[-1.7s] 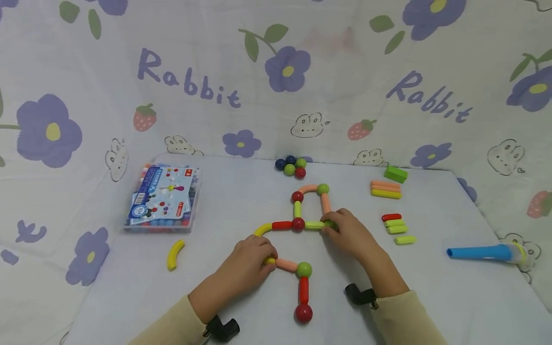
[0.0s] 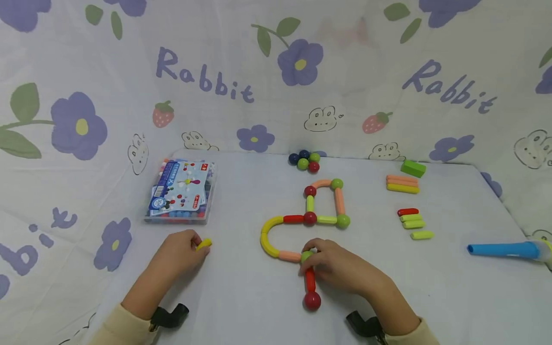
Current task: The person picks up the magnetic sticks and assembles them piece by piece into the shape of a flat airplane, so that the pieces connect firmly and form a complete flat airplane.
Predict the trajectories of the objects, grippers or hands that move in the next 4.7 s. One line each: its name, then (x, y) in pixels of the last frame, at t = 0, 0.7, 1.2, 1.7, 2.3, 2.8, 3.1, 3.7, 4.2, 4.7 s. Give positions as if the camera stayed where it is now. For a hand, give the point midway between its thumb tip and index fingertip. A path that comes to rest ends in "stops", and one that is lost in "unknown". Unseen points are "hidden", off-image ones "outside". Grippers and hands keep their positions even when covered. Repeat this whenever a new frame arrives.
curved yellow magnetic stick: (198, 249) (292, 324) (304, 327) (307, 328) (310, 326) (319, 327) (329, 324) (329, 325) (328, 326) (323, 322)
left hand: (218, 244) (299, 310) (307, 308) (306, 275) (319, 272) (318, 273) (318, 273) (318, 272) (329, 309) (325, 311)
right hand: (310, 265) (310, 267) (310, 267) (319, 261) (324, 328) (331, 330) (342, 320) (343, 314) (348, 182) (317, 169)

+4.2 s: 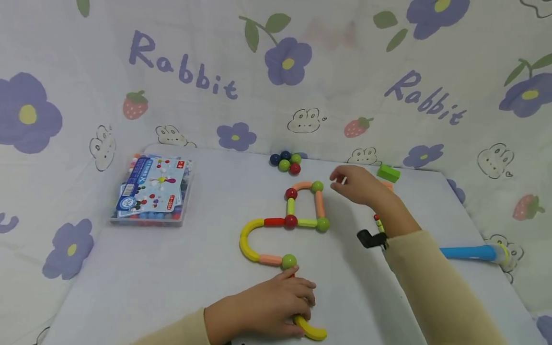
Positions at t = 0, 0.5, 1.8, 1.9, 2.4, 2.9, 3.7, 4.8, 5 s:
curved yellow magnetic stick: (308, 331) (303, 326) (312, 330) (313, 331) (314, 329) (313, 329) (313, 329) (324, 333) (325, 333)
red magnetic ball: (295, 169) (294, 169) (344, 305) (344, 318) (342, 328) (339, 327) stops
left hand: (309, 313) (305, 316) (311, 315) (312, 315) (313, 314) (313, 315) (314, 315) (339, 318) (339, 319)
right hand: (330, 185) (299, 170) (336, 294) (337, 304) (335, 313) (333, 312) (356, 284) (381, 198) (376, 192)

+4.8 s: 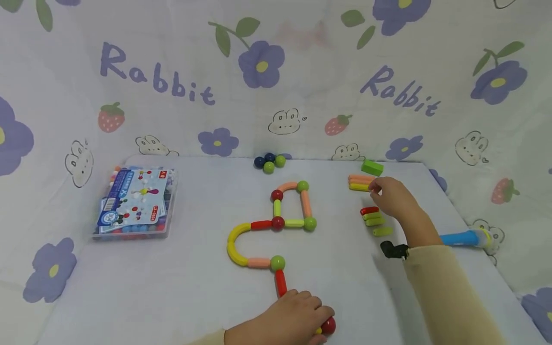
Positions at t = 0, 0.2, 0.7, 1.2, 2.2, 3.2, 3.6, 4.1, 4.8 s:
curved yellow magnetic stick: (315, 331) (316, 331) (315, 334) (311, 332) (307, 330) (298, 327) stops
long yellow magnetic stick: (361, 188) (360, 188) (358, 191) (340, 209) (326, 290) (323, 291) (321, 291) stops
left hand: (328, 314) (328, 315) (325, 317) (319, 316) (314, 321) (282, 264) (270, 252) stops
right hand: (365, 193) (360, 187) (357, 188) (338, 207) (319, 267) (319, 270) (317, 271) (315, 271) (321, 229)

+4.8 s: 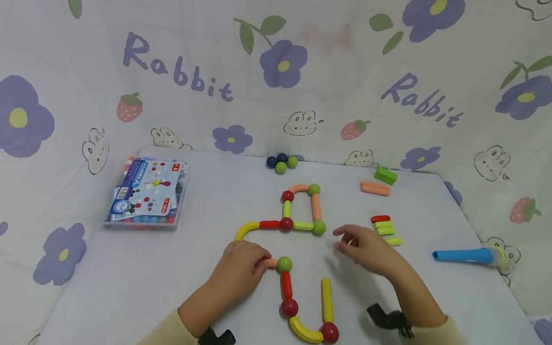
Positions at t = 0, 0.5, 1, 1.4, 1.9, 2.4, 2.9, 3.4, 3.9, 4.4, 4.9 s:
green magnetic ball: (292, 162) (292, 162) (292, 163) (325, 161) (341, 262) (333, 266) (330, 263) (328, 265) (323, 266) stops
left hand: (276, 255) (276, 256) (275, 256) (276, 255) (302, 272) (339, 319) (339, 323) (338, 321) (337, 319) (335, 316) (282, 263)
right hand: (331, 234) (301, 163) (295, 165) (322, 166) (336, 252) (330, 258) (327, 256) (325, 257) (321, 259) stops

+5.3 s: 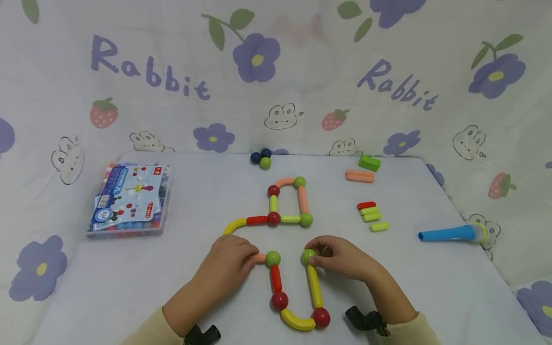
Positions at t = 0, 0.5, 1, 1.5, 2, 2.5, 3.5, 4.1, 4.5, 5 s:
short lime magnetic stick: (379, 227) (379, 227) (379, 227) (382, 233) (312, 242) (293, 254) stops
left hand: (265, 251) (270, 252) (273, 250) (282, 250) stops
right hand: (308, 249) (349, 224) (374, 224) (374, 229) (313, 238) (295, 249) (309, 243) (313, 249) (313, 249) (356, 185)

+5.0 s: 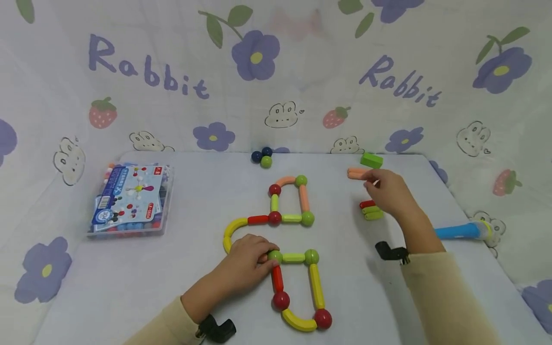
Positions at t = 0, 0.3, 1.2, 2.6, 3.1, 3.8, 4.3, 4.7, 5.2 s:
long pink magnetic stick: (360, 172) (359, 172) (355, 168) (326, 228) stops
long pink magnetic stick: (360, 176) (360, 176) (360, 176) (360, 176) (360, 176) (360, 176) (360, 180) (359, 172) (342, 246)
left hand: (283, 249) (283, 250) (282, 251) (283, 249) (284, 250) (308, 256) stops
right hand: (358, 184) (361, 172) (353, 170) (324, 224) (324, 224) (368, 204) (359, 179) (356, 174) (339, 239)

